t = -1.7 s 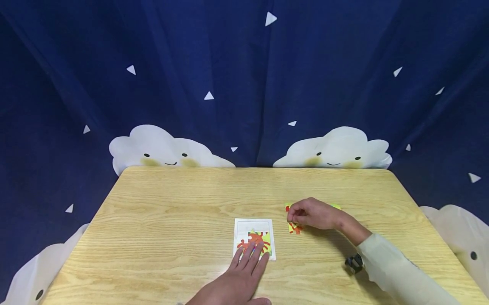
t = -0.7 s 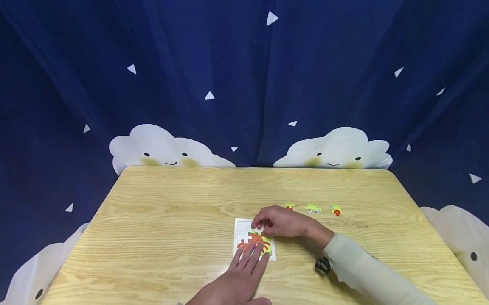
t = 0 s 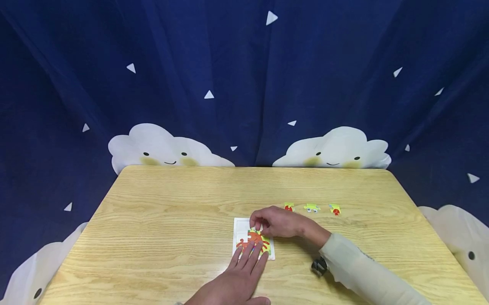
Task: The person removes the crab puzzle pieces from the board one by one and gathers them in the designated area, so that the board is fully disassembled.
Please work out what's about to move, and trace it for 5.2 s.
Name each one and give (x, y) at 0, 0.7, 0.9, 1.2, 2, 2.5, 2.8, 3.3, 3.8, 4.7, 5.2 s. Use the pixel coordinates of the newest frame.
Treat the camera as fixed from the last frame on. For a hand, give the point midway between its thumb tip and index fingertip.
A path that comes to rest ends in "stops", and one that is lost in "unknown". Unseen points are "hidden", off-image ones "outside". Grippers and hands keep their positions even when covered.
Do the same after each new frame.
orange crab body puzzle piece: (254, 236) (255, 236) (255, 236) (254, 236) (255, 235) (256, 234) (270, 228) (314, 224) (319, 229) stops
right hand: (260, 229) (255, 228) (256, 228) (256, 228) (256, 226) (258, 224) (271, 218) (312, 214) (317, 218) (314, 216) (281, 226)

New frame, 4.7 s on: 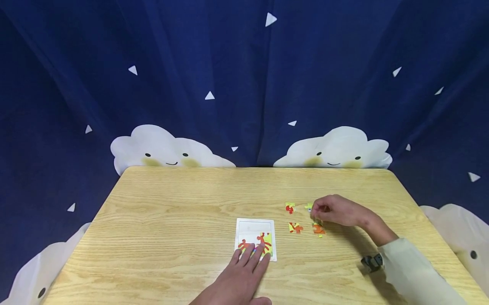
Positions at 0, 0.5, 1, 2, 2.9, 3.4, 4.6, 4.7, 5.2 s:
orange and yellow edge puzzle piece: (266, 237) (266, 237) (266, 238) (265, 238) (266, 238) (271, 235) (332, 227) (336, 228) (341, 230)
right hand: (315, 216) (282, 225) (269, 238) (267, 234) (266, 231) (271, 227) (329, 219) (333, 220) (339, 223)

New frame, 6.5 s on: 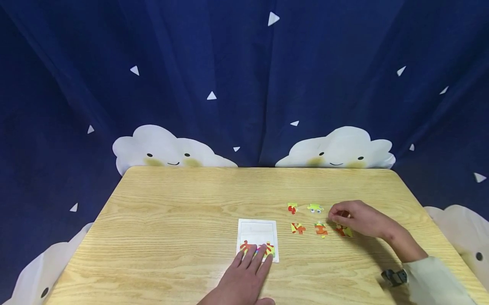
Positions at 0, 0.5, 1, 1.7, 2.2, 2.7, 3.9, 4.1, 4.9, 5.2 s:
crab legs corner puzzle piece with orange tab: (244, 247) (244, 247) (244, 247) (246, 248) (246, 248) (246, 248) (246, 249) (246, 248) (286, 240) (298, 251)
left hand: (275, 277) (267, 256) (247, 239) stops
right hand: (332, 219) (310, 224) (266, 240) (251, 245) (251, 246) (251, 247) (249, 242) (249, 241) (287, 232) (298, 242)

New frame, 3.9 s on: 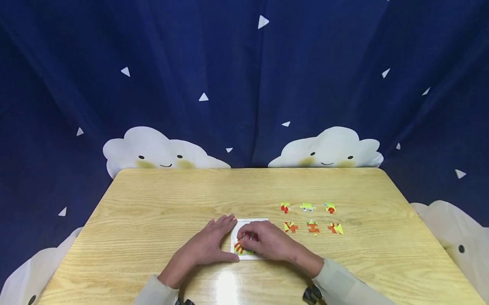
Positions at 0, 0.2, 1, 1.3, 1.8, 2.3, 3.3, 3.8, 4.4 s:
crab legs corner puzzle piece with orange tab: (240, 248) (240, 248) (279, 238) (291, 248) (296, 254) (296, 253) hidden hidden hidden
right hand: (243, 241) (242, 241) (280, 230) (291, 240) (295, 246) (296, 243) (258, 244) (253, 245) (254, 246)

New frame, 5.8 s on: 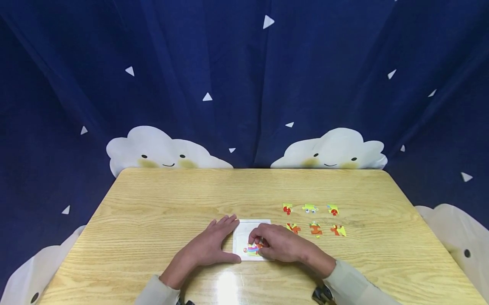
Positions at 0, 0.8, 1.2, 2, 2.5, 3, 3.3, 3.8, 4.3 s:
rainbow striped puzzle piece: (253, 250) (252, 250) (255, 249) (301, 245) (321, 251) (323, 253) stops
right hand: (258, 246) (255, 243) (258, 241) (303, 238) (322, 243) stops

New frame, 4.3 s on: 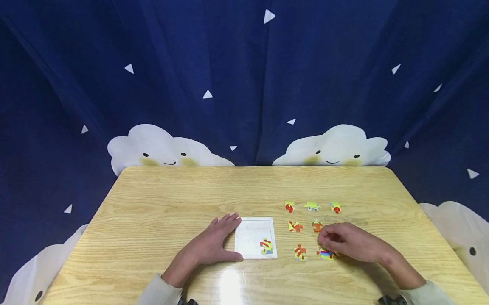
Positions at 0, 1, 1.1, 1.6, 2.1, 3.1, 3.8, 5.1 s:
yellow corner puzzle piece with red stripes: (267, 247) (266, 247) (266, 247) (266, 247) (266, 247) (266, 247) (295, 237) (353, 251)
right hand: (323, 244) (270, 244) (268, 244) (269, 244) (269, 245) (268, 237) (295, 228) (351, 239)

